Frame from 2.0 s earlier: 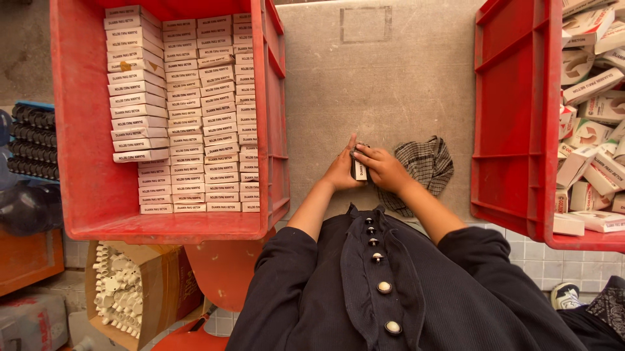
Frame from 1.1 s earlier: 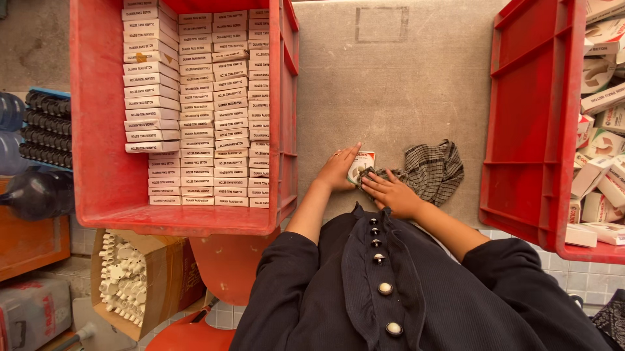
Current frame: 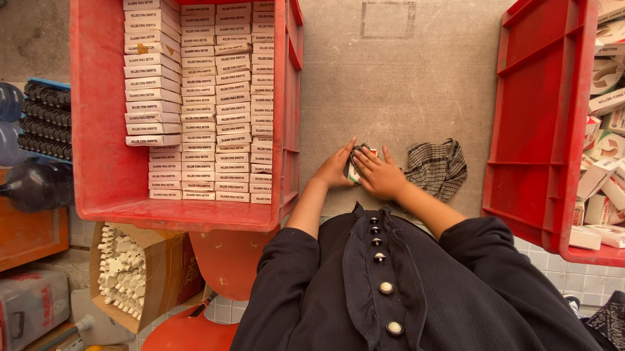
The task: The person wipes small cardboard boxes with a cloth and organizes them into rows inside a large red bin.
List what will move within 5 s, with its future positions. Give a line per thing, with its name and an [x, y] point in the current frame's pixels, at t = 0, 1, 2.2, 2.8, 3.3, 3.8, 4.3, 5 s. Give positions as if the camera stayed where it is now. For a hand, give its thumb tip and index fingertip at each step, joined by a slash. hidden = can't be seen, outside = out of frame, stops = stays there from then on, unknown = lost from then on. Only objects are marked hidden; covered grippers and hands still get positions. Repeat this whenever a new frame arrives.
small white printed cardboard box: [359, 166] [358, 166] [376, 159] [373, 158] [384, 164] [377, 165] [367, 163] [353, 143]
left hand: [353, 185]/[355, 136] [355, 188]/[354, 136] [372, 183]/[373, 130] [368, 182]/[369, 131] [374, 184]/[382, 138] [371, 182]/[374, 133] [369, 191]/[347, 137] [358, 152]/[340, 131]
right hand: [357, 179]/[350, 158] [363, 177]/[368, 154] [386, 185]/[367, 179] [388, 186]/[362, 178] [411, 159]/[392, 144] [391, 178]/[369, 156] [428, 192]/[418, 161] [382, 145]/[378, 148]

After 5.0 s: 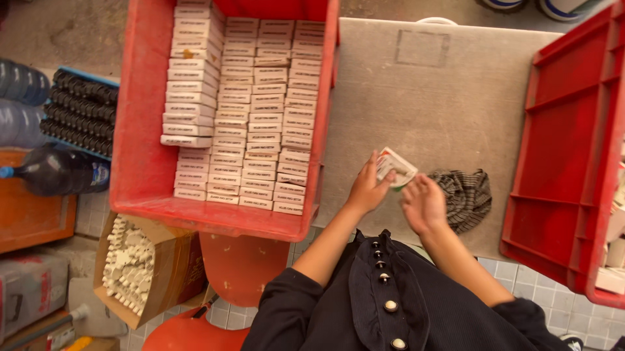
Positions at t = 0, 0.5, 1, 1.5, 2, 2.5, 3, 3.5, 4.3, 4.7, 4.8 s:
small white printed cardboard box: [395, 169] [245, 141] [202, 152] [204, 155] [194, 153] [193, 153] [183, 152] stops
small white printed cardboard box: outside outside outside outside outside outside outside outside outside [441, 177] [415, 183]
left hand: [394, 176]/[376, 153] [215, 158]/[196, 138] [181, 145]/[188, 147] [170, 149]/[176, 154] [164, 140]/[175, 154] [148, 132]/[163, 146] [342, 106]/[322, 89] outside outside [449, 209]/[460, 152] [418, 214]/[423, 160]
right hand: [420, 172]/[415, 175] [253, 168]/[247, 138] [191, 157]/[201, 153] [205, 154]/[214, 151] [170, 141]/[197, 135] [199, 134]/[221, 133] [402, 148]/[380, 130] outside outside [479, 184]/[489, 163] [435, 186]/[445, 164]

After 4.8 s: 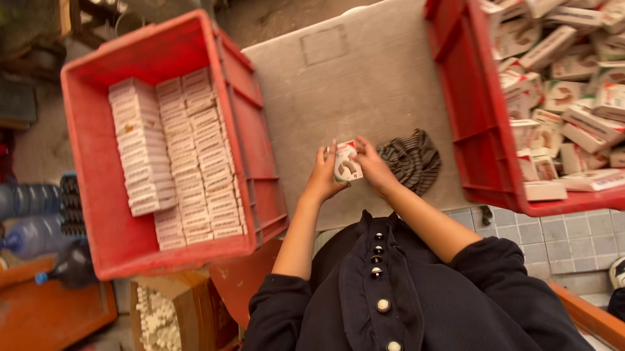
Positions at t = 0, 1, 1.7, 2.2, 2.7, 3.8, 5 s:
small white printed cardboard box: [347, 162] [330, 182] [328, 183] [329, 182] [328, 183] [316, 180] [312, 179]
dark plaid cloth: [410, 164] [399, 165] [399, 168] [397, 167] [396, 167] [406, 170] [394, 167]
left hand: [349, 188]/[333, 140] [333, 204]/[328, 161] [331, 203]/[323, 161] [330, 201]/[321, 161] [330, 201]/[317, 161] [335, 199]/[312, 154] [331, 196]/[308, 153]
right hand: [348, 158]/[356, 136] [349, 201]/[339, 182] [342, 212]/[326, 195] [345, 210]/[326, 198] [338, 210]/[324, 195] [377, 158]/[374, 150] [322, 189]/[312, 170]

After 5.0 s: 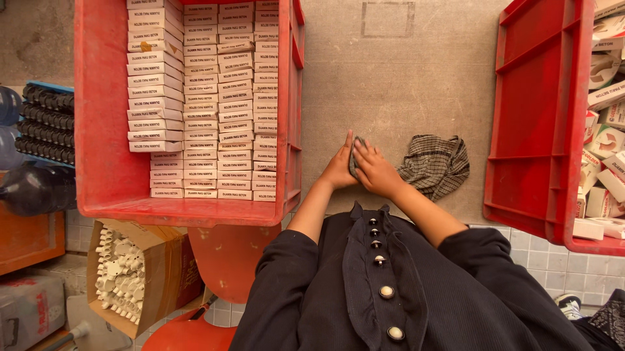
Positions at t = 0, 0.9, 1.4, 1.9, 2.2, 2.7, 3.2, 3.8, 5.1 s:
small white printed cardboard box: [355, 159] [362, 167] [353, 165] [353, 166] [357, 165] [365, 164] [366, 159] [369, 156] [369, 166]
left hand: [362, 181]/[349, 130] [349, 179]/[366, 143] [350, 181]/[354, 139] [351, 179]/[350, 135] [350, 180]/[350, 137] [356, 183]/[356, 143] [368, 174]/[357, 151] [362, 170]/[359, 141] [355, 188]/[357, 150]
right hand: [355, 171]/[350, 149] [360, 197]/[358, 172] [359, 190]/[356, 164] [353, 181]/[347, 159] [369, 182]/[348, 170] [382, 184]/[366, 168] [388, 169]/[376, 143] [394, 167]/[391, 135] [404, 151]/[412, 138]

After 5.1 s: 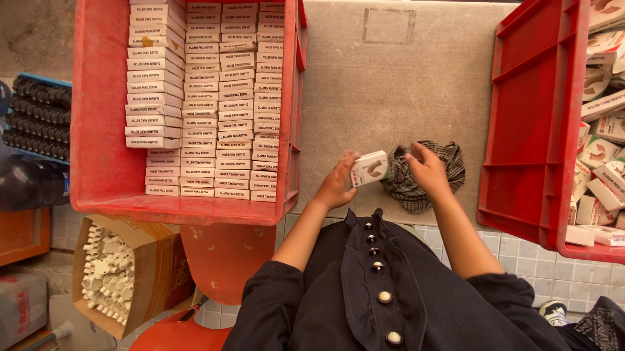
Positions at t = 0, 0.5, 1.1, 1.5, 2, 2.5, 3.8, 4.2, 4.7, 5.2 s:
small white printed cardboard box: [369, 169] [346, 147] [160, 156] [125, 159] [133, 152] [142, 153] [153, 154] [146, 154] stops
left hand: [355, 191]/[358, 153] [327, 166]/[317, 137] [140, 153]/[140, 148] [98, 134]/[123, 147] [148, 157]/[153, 154] [144, 146]/[157, 152] [144, 144]/[149, 126] [232, 123]/[214, 68] outside outside
right hand: [405, 155]/[412, 143] [384, 161]/[373, 144] [183, 151]/[197, 143] [138, 144]/[143, 154] [128, 133]/[135, 150] [141, 154]/[159, 126] [184, 165]/[155, 137] [346, 140]/[355, 101] outside outside

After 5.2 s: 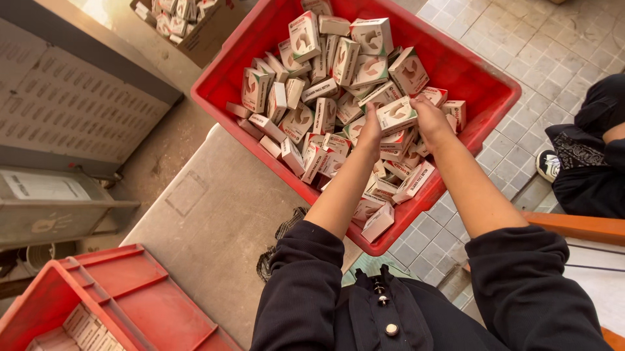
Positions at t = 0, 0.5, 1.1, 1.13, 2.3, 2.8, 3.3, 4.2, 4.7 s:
small white printed cardboard box: [396, 115] [305, 144] [241, 293] [242, 291] [258, 292] [256, 292] [255, 293] [250, 294] [250, 296]
left hand: [378, 96]/[363, 125] [278, 174]/[266, 149] [257, 306]/[233, 316] [257, 309]/[227, 312] [264, 311]/[240, 281] [264, 312]/[238, 281] [266, 313]/[237, 282] [266, 315]/[224, 285] [264, 316]/[222, 287]
right hand: [407, 98]/[418, 91] [343, 154]/[347, 122] [243, 284]/[221, 279] [245, 282]/[226, 271] [246, 285]/[239, 269] [246, 296]/[239, 285] [246, 279]/[240, 277] [258, 303]/[244, 304] [247, 299]/[233, 302]

